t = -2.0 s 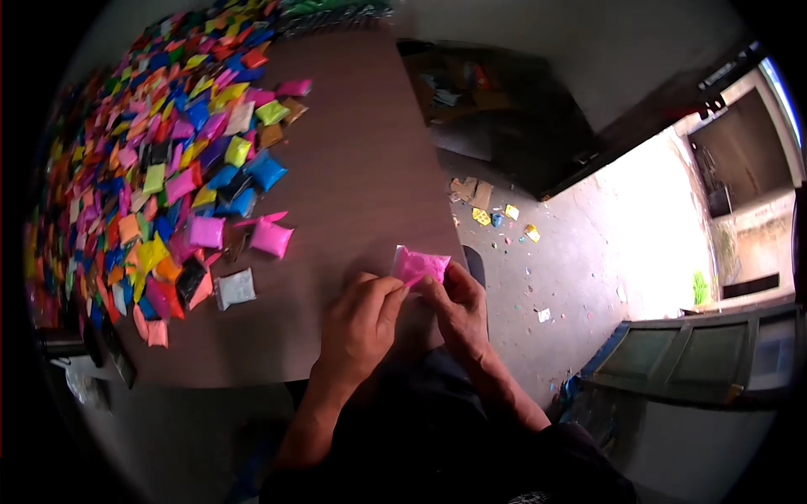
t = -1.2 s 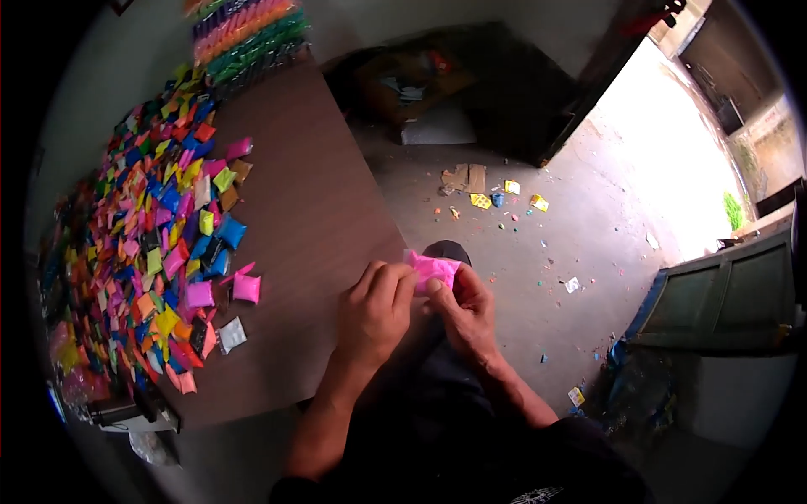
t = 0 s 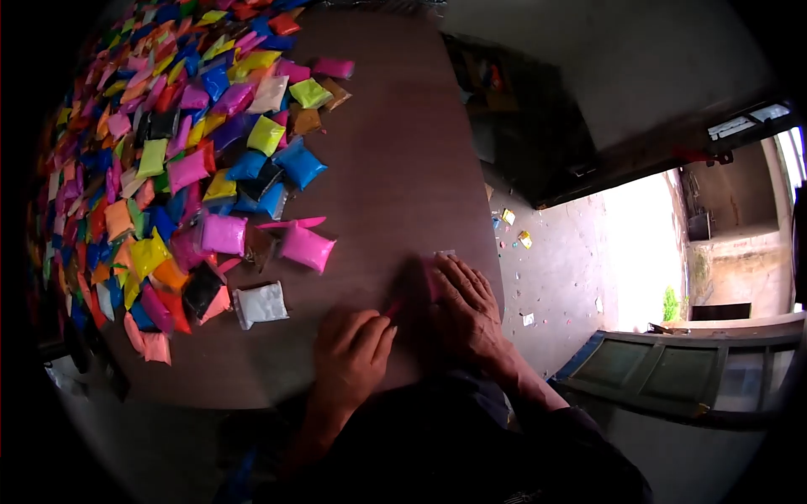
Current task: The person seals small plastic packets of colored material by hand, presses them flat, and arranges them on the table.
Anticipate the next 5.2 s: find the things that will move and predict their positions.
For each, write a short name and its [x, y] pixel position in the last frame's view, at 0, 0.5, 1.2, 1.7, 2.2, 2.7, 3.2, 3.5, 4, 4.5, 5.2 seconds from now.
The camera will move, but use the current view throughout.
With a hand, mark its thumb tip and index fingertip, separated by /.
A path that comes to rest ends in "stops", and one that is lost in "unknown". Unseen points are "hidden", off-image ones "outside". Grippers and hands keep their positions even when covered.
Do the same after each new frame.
pink packet: [438, 277] [444, 277] [454, 276] [454, 276] [454, 276] [454, 276] [454, 276] [454, 276] [454, 276] [450, 268] hidden
pink packet: [306, 248] [313, 245] [449, 298] [428, 320] [414, 338] [410, 344] [407, 337] [410, 334] [409, 349] [369, 287] [408, 212]
left hand: [390, 327]/[385, 322] [338, 281]/[323, 259] [471, 334]/[482, 321] [449, 342]/[437, 327] [426, 347]/[423, 349] [416, 340]/[415, 350] [413, 330]/[411, 349] [416, 334]/[417, 346] [414, 343]/[412, 353] [372, 277]/[360, 302] [411, 200]/[400, 215]
right hand: [434, 306]/[436, 270] [436, 306]/[440, 266] [490, 298]/[469, 292] [463, 327]/[453, 313] [437, 345]/[431, 335] [433, 337]/[424, 334] [429, 329]/[425, 333] [433, 324]/[431, 332] [433, 346]/[424, 335] [456, 292]/[455, 277] [430, 204]/[420, 201]

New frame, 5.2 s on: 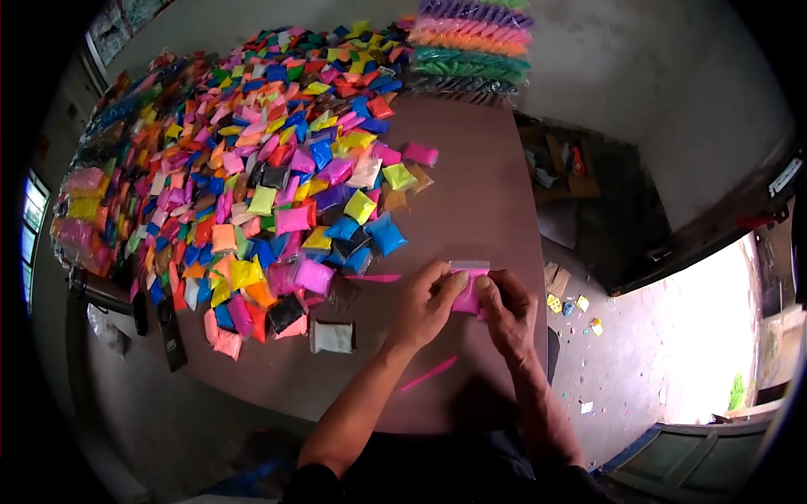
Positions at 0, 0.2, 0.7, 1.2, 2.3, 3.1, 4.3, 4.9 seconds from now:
pink packet: [468, 287] [455, 282] [460, 283] [464, 279] [449, 284] [451, 283] [471, 264] [467, 266]
left hand: [465, 277]/[456, 288] [456, 270]/[450, 284] [456, 275]/[445, 291] [456, 281]/[453, 295] [445, 268]/[437, 285] [447, 272]/[439, 288] [460, 282]/[461, 286] [458, 280]/[455, 284]
right hand: [482, 282]/[476, 279] [469, 275]/[463, 273] [471, 270]/[466, 278] [475, 262]/[471, 278] [461, 268]/[457, 278] [464, 268]/[462, 270] [482, 260]/[476, 262] [474, 263]/[469, 258]

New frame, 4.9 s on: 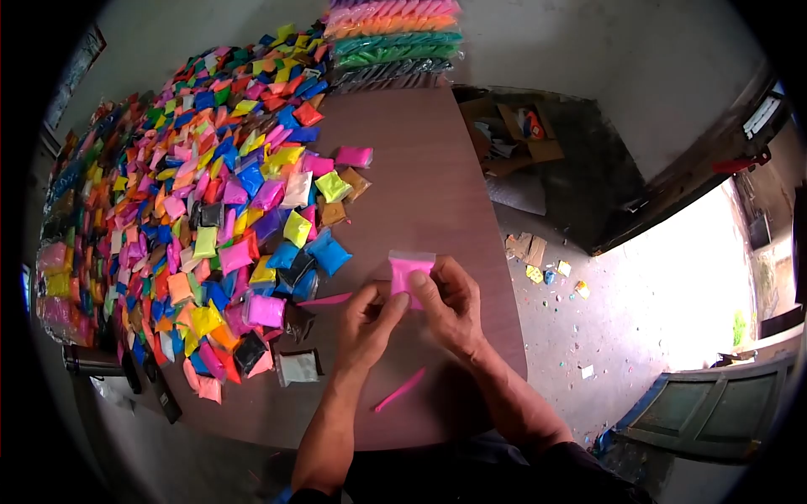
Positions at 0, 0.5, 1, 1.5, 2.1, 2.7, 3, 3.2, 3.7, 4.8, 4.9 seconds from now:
pink packet: [410, 278] [403, 288] [401, 295] [399, 302] [399, 299] [401, 298] [399, 292] [405, 296] [404, 381] [424, 401] [422, 398]
left hand: [403, 295]/[402, 298] [396, 290]/[395, 294] [393, 289]/[392, 292] [387, 288]/[389, 287] [393, 290]/[393, 287] [398, 294]/[397, 295] [395, 295]/[392, 290] [405, 306]/[403, 296] [407, 390]/[403, 381] [418, 421]/[416, 410] [416, 418]/[416, 405]
right hand: [415, 276]/[411, 269] [408, 285]/[407, 284] [405, 286]/[407, 282] [402, 291]/[402, 284] [406, 289]/[406, 283] [408, 289]/[406, 276] [407, 289]/[404, 281] [412, 292]/[409, 284] [414, 383]/[409, 362] [429, 406]/[421, 395] [429, 406]/[421, 392]

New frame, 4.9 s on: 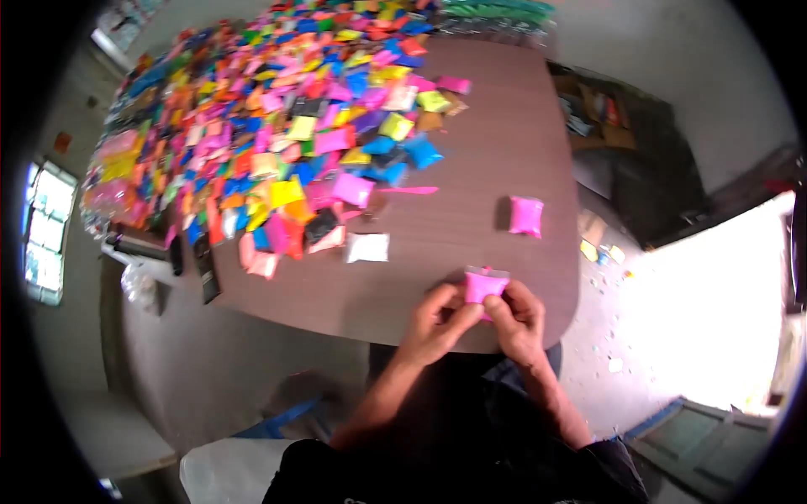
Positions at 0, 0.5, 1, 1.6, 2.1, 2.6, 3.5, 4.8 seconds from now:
pink packet: [484, 289] [476, 298] [472, 303] [473, 307] [473, 308] [475, 311] [490, 276] [489, 209]
left hand: [475, 307]/[476, 296] [472, 308]/[467, 308] [470, 301]/[468, 300] [468, 301]/[468, 299] [470, 297]/[471, 298] [476, 302]/[475, 303] [489, 275]/[485, 278] [495, 205]/[487, 212]
right hand: [489, 299]/[484, 284] [486, 301]/[481, 292] [484, 305]/[482, 291] [487, 306]/[484, 294] [487, 305]/[483, 294] [488, 304]/[487, 292] [506, 270]/[500, 264] [545, 231]/[552, 207]

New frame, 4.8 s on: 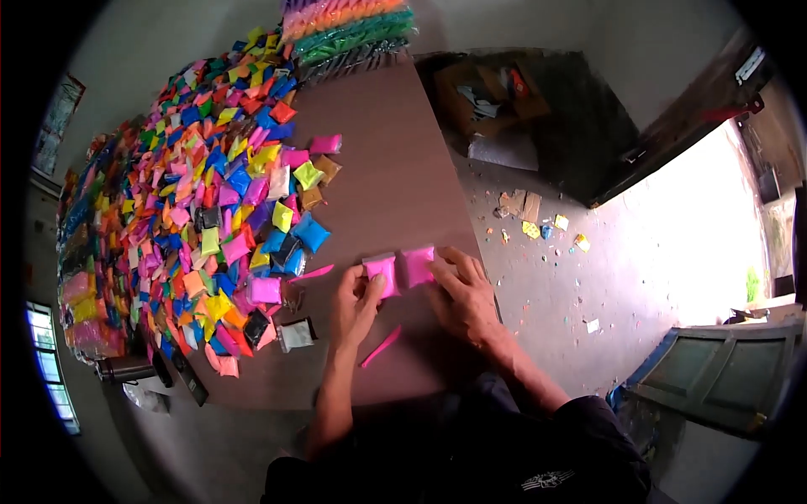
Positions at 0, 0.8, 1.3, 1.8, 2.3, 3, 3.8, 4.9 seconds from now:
pink packet: [235, 248] [235, 248] [235, 248] [235, 248] [232, 249] [373, 329] [386, 346] [398, 349]
left hand: [381, 275]/[378, 281] [394, 274]/[375, 268] [287, 306]/[274, 303] [240, 274]/[225, 264] [231, 261]/[222, 243] [370, 338]/[368, 317] [384, 353]/[379, 342] [383, 346]/[383, 341]
right hand: [436, 284]/[434, 263] [433, 288]/[427, 270] [436, 289]/[429, 269] [440, 284]/[433, 267] [444, 279]/[439, 269] [384, 345]/[382, 319] [397, 362]/[393, 344] [398, 353]/[397, 343]

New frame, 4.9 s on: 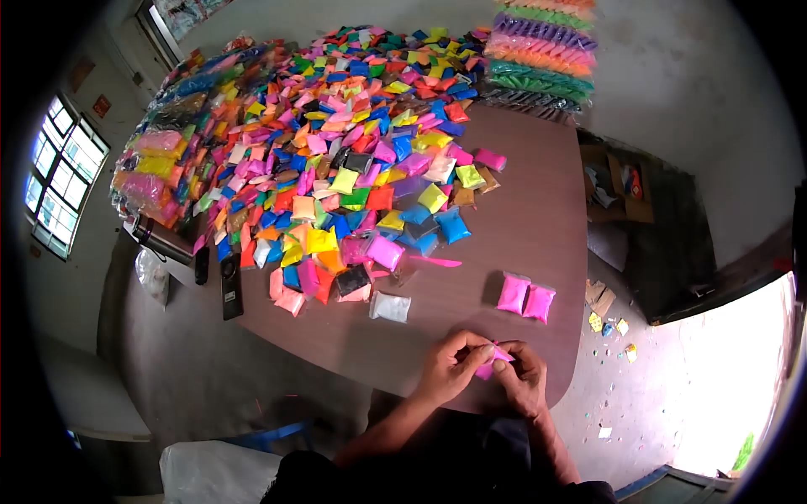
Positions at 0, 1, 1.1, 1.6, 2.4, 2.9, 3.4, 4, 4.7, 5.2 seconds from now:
pink packet: [492, 360] [506, 347] [505, 347] [508, 346] [505, 349] [497, 354] [496, 352] [496, 342] [511, 334] [517, 338]
left hand: [489, 350]/[488, 346] [505, 351]/[492, 357] [504, 350]/[492, 357] [506, 353]/[491, 361] [500, 347]/[494, 354] [497, 345]/[491, 353] [495, 343]/[492, 346] [494, 346]/[490, 349] [509, 353]/[495, 343] [507, 353]/[495, 352]
right hand: [495, 362]/[496, 354] [520, 340]/[509, 342] [518, 340]/[508, 343] [523, 338]/[510, 340] [511, 343]/[505, 341] [508, 345]/[504, 342] [509, 343]/[502, 343] [510, 341]/[504, 338] [532, 339]/[516, 340] [539, 338]/[520, 339]

